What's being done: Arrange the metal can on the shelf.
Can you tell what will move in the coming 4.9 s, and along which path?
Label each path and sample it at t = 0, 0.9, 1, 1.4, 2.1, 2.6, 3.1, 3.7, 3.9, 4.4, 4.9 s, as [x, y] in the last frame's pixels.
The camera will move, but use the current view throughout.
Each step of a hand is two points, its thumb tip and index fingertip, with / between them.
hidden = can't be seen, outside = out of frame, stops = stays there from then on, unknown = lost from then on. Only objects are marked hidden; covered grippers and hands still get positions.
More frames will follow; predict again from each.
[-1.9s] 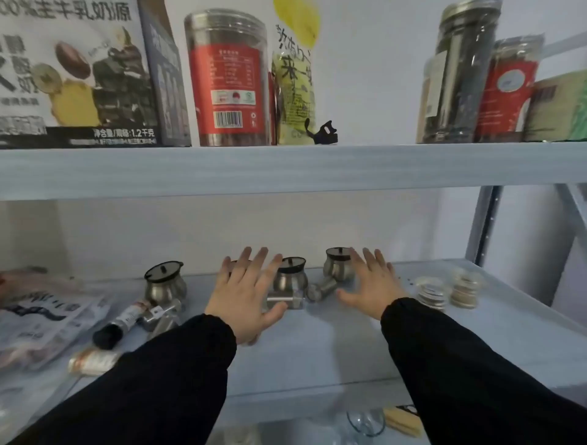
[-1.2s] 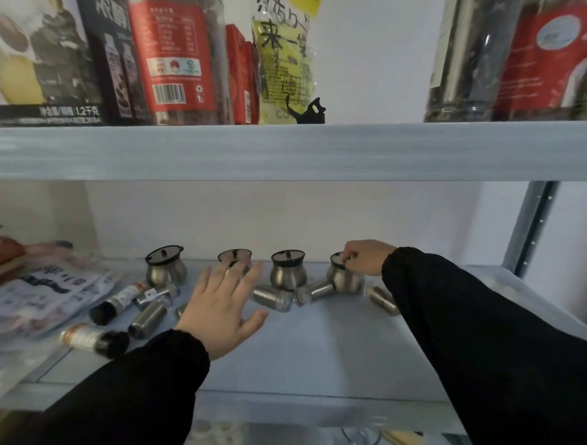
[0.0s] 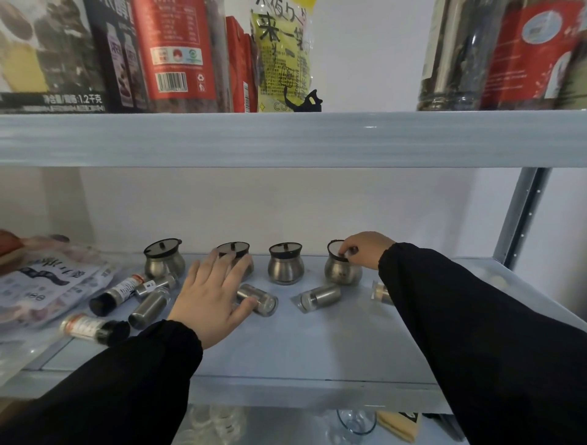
round metal can with black-rimmed lid: [164, 260] [164, 260] [164, 260] [164, 260] [164, 260] [164, 260] [164, 260] [164, 260] [164, 260] [164, 260] [151, 258]
left hand: [251, 296]/[243, 258] [211, 297]/[207, 253] [200, 299]/[197, 257] [190, 297]/[192, 263] [188, 297]/[188, 267] [209, 266]/[203, 245] [244, 249]/[233, 250] [231, 245]/[244, 243] [237, 255]/[244, 252] [163, 232]/[175, 216] [88, 284]/[97, 260]
right hand: [352, 250]/[340, 252] [273, 253]/[282, 250] [271, 250]/[280, 252] [276, 254]/[282, 253] [288, 258]/[286, 255] [270, 288]/[269, 262] [281, 319]/[280, 279] [255, 329]/[264, 294] [254, 324]/[262, 293] [196, 264]/[200, 243] [149, 261]/[152, 264]

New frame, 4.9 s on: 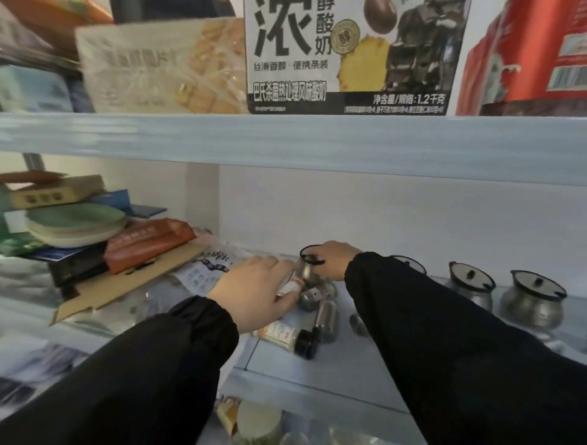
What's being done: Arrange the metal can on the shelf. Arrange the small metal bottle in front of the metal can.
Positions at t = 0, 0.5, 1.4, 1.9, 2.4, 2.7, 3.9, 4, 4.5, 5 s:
round metal can with black-rimmed lid: [312, 264] [346, 273] [350, 273] [355, 273] [361, 274] stops
left hand: [296, 289]/[294, 264] [304, 283]/[302, 257] [311, 277]/[305, 256] [447, 274]/[440, 236] outside/[583, 304] outside/[553, 320] [568, 359]/[526, 314] [567, 359]/[524, 314] outside/[520, 312] [553, 359]/[508, 300]
right hand: [314, 268]/[313, 270] [335, 262]/[343, 258] [353, 264]/[347, 262] [515, 277]/[511, 233] outside outside outside outside outside [553, 353]/[506, 323]

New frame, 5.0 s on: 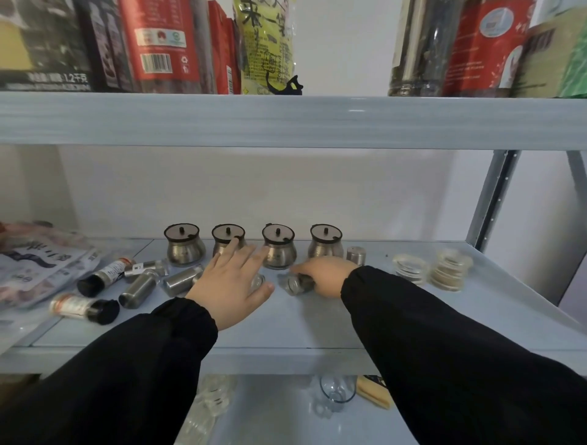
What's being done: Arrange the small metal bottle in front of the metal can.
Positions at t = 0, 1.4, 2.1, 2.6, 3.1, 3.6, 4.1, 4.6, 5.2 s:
small cylindrical metal bottle: [300, 284] [307, 275] [308, 280] [317, 282] [312, 275] [317, 270] stops
small cylindrical metal bottle: [257, 281] [257, 281] [257, 281] [257, 281] [257, 281] [257, 281] [257, 281] [257, 281] [266, 268]
left hand: [270, 282]/[265, 245] [261, 291]/[255, 257] [287, 271]/[288, 262] [321, 270]/[323, 260] [316, 263]/[316, 253] [316, 259]/[321, 249] [260, 266]/[262, 248] [227, 265]/[234, 253] [277, 275]/[283, 257]
right hand: [314, 281]/[291, 266] [307, 275]/[308, 263] [307, 302]/[319, 285] [335, 307]/[346, 274] [394, 342]/[391, 307] [398, 342]/[395, 304] [331, 322]/[327, 285] [262, 304]/[269, 273] [298, 313]/[305, 280]

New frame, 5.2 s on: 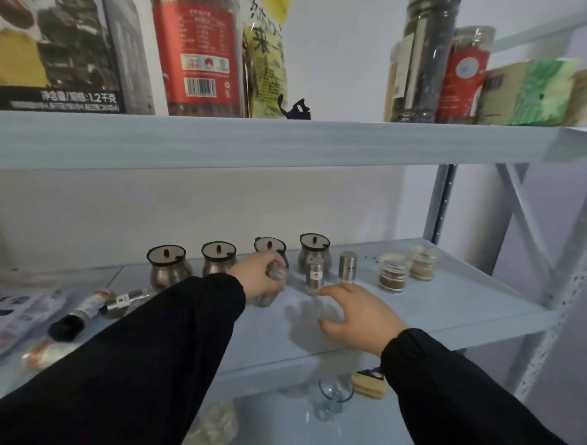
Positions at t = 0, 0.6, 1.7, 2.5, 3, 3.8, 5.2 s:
small cylindrical metal bottle: [272, 282] [273, 293] [277, 284] [286, 283] [284, 283] stops
small cylindrical metal bottle: hidden hidden hidden hidden hidden [223, 312] [235, 298]
left hand: [282, 286]/[284, 269] [271, 303]/[268, 290] [283, 268]/[279, 263] [289, 268]/[291, 263] [287, 268]/[285, 264] [210, 322]/[226, 302] [229, 279]/[241, 273]
right hand: [319, 319]/[316, 288] [326, 313]/[320, 284] [346, 308]/[339, 282] [348, 306]/[341, 282] [346, 307]/[339, 282] [302, 311]/[295, 286] [304, 323]/[298, 296]

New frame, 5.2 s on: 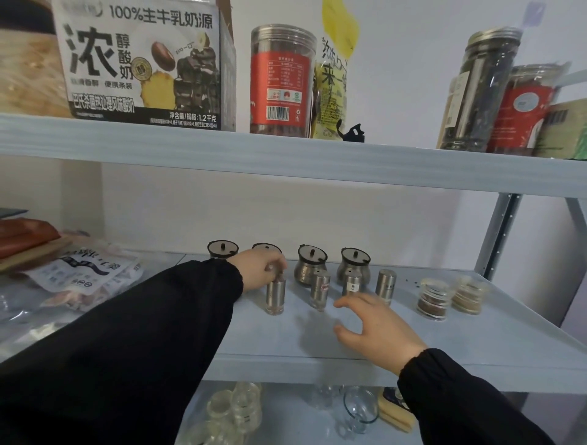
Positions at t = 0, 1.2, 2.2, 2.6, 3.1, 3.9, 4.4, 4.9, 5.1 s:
small cylindrical metal bottle: hidden hidden [231, 287] [240, 289] stops
small cylindrical metal bottle: hidden hidden hidden hidden hidden [180, 296] [202, 286] [204, 285] [208, 285]
left hand: [273, 275]/[284, 272] [285, 265]/[285, 256] [228, 289]/[241, 284] [245, 280]/[257, 267] [248, 272]/[250, 268] [197, 296]/[195, 285] [212, 290]/[219, 274] [221, 269]/[216, 268] [219, 269]/[228, 266]
right hand: [336, 324]/[333, 300] [343, 333]/[340, 308] [291, 332]/[292, 308] [290, 324]/[290, 302] [275, 321]/[276, 300] [228, 292]/[234, 263] [246, 295]/[252, 273] [253, 293]/[258, 273] [253, 295]/[258, 274]

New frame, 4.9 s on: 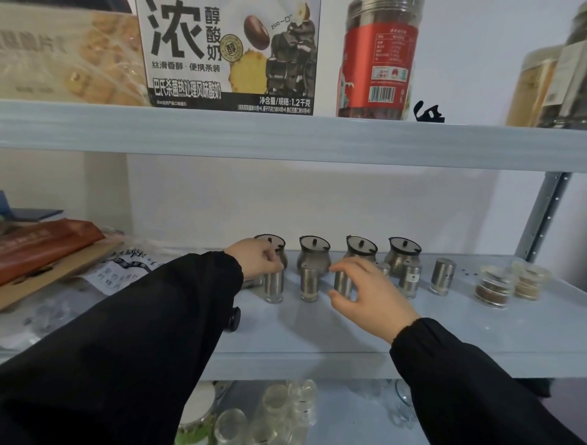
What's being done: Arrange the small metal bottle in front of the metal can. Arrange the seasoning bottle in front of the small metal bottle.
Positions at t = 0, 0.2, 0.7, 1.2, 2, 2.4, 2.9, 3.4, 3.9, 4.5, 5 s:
small cylindrical metal bottle: [252, 282] [252, 282] [252, 282] [252, 282] [245, 279] [251, 279] [250, 281] [240, 281] stops
seasoning bottle with black cap and white-orange label: [233, 318] [233, 318] [233, 318] [233, 318] [233, 318] [233, 318] [233, 318] [233, 318] [233, 318] [186, 319] [292, 316]
left hand: [280, 265]/[273, 264] [277, 265]/[285, 261] [280, 262]/[283, 257] [278, 266]/[280, 260] [227, 288]/[238, 270] [239, 267]/[261, 271] [252, 275]/[259, 266] [228, 261]/[224, 255] [197, 274]/[205, 270] [199, 274]/[203, 239] [238, 272]/[233, 235]
right hand: [331, 290]/[329, 268] [332, 291]/[329, 269] [332, 292]/[329, 270] [329, 293]/[325, 270] [323, 295]/[319, 273] [317, 292]/[313, 268] [315, 294]/[312, 270] [309, 296]/[305, 272] [303, 304]/[298, 279] [218, 323]/[218, 309] [299, 312]/[298, 292]

